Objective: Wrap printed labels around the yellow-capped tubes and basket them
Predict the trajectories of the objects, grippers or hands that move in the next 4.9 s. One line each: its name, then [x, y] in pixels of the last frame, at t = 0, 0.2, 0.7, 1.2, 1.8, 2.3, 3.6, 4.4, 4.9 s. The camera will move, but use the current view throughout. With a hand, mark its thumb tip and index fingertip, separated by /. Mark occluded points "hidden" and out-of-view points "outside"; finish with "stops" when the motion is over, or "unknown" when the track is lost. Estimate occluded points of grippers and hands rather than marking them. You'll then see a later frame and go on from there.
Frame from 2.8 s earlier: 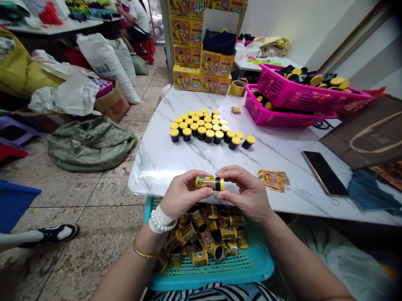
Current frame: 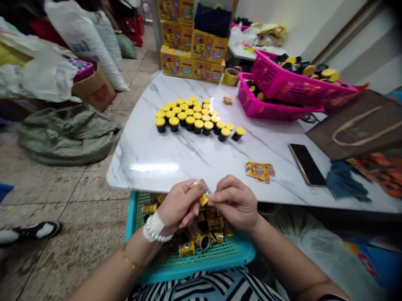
yellow-capped black tube: [238, 134] [238, 134] [238, 134] [238, 134] [238, 134] [238, 134] [238, 134] [215, 159] [214, 165]
yellow printed label sleeve: hidden hidden [253, 168] [213, 167] [210, 154] [213, 159] [198, 166] [199, 161] [201, 166]
yellow printed label sleeve: hidden hidden hidden [216, 180] [206, 177] stops
left hand: [207, 185]/[204, 200] [213, 216]/[208, 207] [231, 181]/[225, 179] [212, 168]/[207, 180] [203, 158]/[205, 154] [199, 165]/[202, 170] [202, 168]/[201, 171] [197, 157]/[197, 160] [200, 160]/[199, 165]
right hand: [210, 205]/[210, 205] [239, 182]/[240, 171] [245, 172]/[243, 171] [213, 167]/[217, 181] [214, 157]/[214, 164] [220, 156]/[223, 170] [234, 135]/[235, 126] [216, 165]/[219, 155] [212, 170]/[220, 164]

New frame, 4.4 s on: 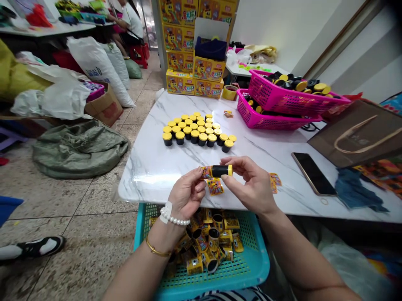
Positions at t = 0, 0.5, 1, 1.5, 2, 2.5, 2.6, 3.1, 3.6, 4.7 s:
yellow-capped black tube: [222, 171] [222, 176] [226, 175] [212, 186] [214, 188] [214, 182] [213, 178] [213, 190] [213, 192] [214, 188]
yellow printed label sleeve: [207, 172] [209, 177] [212, 177] [207, 185] [209, 186] [211, 182] [211, 178] [209, 189] [212, 190] [214, 188]
left hand: [205, 169]/[205, 171] [208, 172]/[206, 176] [209, 178]/[206, 171] [221, 196]/[217, 187] [216, 189]/[215, 182] [220, 190]/[219, 173] [215, 182]/[214, 173] [215, 179]/[214, 183] [216, 179]/[213, 188] [218, 173]/[215, 190]
right hand: [224, 176]/[226, 167] [220, 181]/[228, 176] [223, 186]/[228, 171] [216, 196]/[215, 179] [220, 198]/[221, 183] [220, 188]/[221, 178] [221, 188]/[222, 173] [219, 198]/[217, 187] [219, 196]/[218, 189] [220, 202]/[220, 193]

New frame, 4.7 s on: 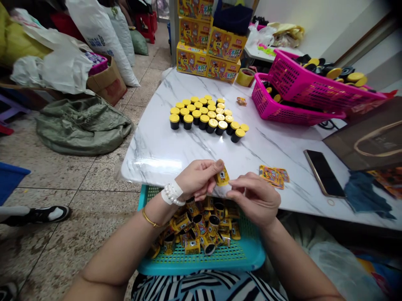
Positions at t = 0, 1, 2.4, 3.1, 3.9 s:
yellow printed label sleeve: hidden [221, 174] [222, 138] [214, 143] [215, 152]
smartphone: [324, 173] [324, 173] [324, 173] [324, 173] [348, 137]
left hand: [228, 162]/[222, 179] [212, 186]/[208, 180] [219, 134]/[214, 139] [225, 143]/[211, 141] [225, 150]/[211, 149]
right hand: [226, 191]/[228, 183] [230, 173]/[230, 164] [218, 140]/[216, 148] [290, 147]/[311, 137] [324, 151]/[374, 138]

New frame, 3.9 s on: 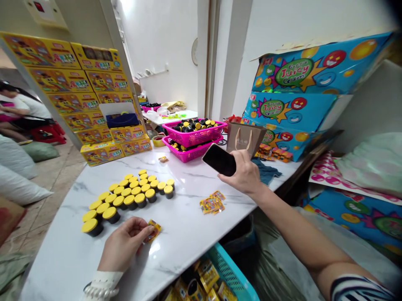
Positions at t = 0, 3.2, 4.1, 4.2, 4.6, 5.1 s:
left hand: [158, 225]/[149, 230] [159, 229]/[157, 234] [160, 233]/[160, 240] [160, 234]/[161, 237] [161, 234]/[162, 236] [162, 232]/[162, 241]
right hand: [220, 174]/[229, 156] [218, 174]/[237, 154] [218, 176]/[233, 156] stops

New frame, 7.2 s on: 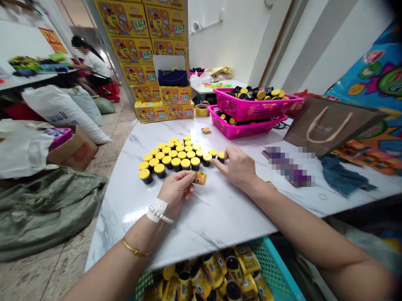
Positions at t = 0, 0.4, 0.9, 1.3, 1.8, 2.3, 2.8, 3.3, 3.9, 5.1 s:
yellow-capped black tube: [221, 157] [213, 161] [207, 168] [207, 169] [210, 170] [213, 172] [201, 175] [203, 175] [203, 179] [204, 186]
yellow printed label sleeve: [200, 178] [194, 171] [194, 170] [195, 171] [197, 171] [201, 172] [195, 176] [199, 176] [200, 180] [203, 187]
left hand: [200, 171]/[197, 175] [193, 171]/[189, 170] [192, 169]/[191, 169] [192, 168]/[194, 169] [192, 168]/[195, 169] [202, 174]/[200, 167] [207, 182]/[204, 179] [201, 176]/[200, 172] [204, 185]/[206, 173] [202, 174]/[205, 185]
right hand: [213, 159]/[224, 158] [215, 162]/[212, 155] [206, 171]/[208, 163] [206, 175]/[210, 164] [207, 179]/[214, 168] [210, 182]/[214, 165] [205, 186]/[201, 170] [208, 184]/[205, 171] [208, 176]/[207, 179] [208, 188]/[207, 182]

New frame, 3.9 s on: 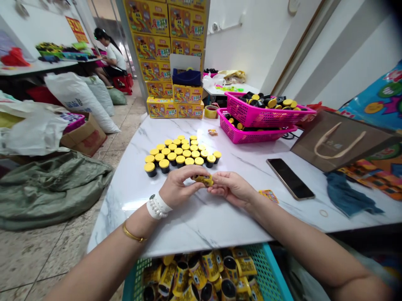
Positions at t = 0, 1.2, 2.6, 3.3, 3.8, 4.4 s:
yellow printed label sleeve: hidden hidden [254, 194] [202, 180] [203, 181] [209, 174]
left hand: [206, 186]/[209, 174] [205, 174]/[206, 185] [211, 188]/[206, 191] [203, 175]/[193, 189] [200, 177]/[195, 187] [198, 169]/[199, 182]
right hand: [210, 177]/[208, 180] [209, 189]/[208, 183] [253, 186]/[251, 185] [201, 172]/[207, 183] [209, 174]/[211, 176] [211, 168]/[217, 182]

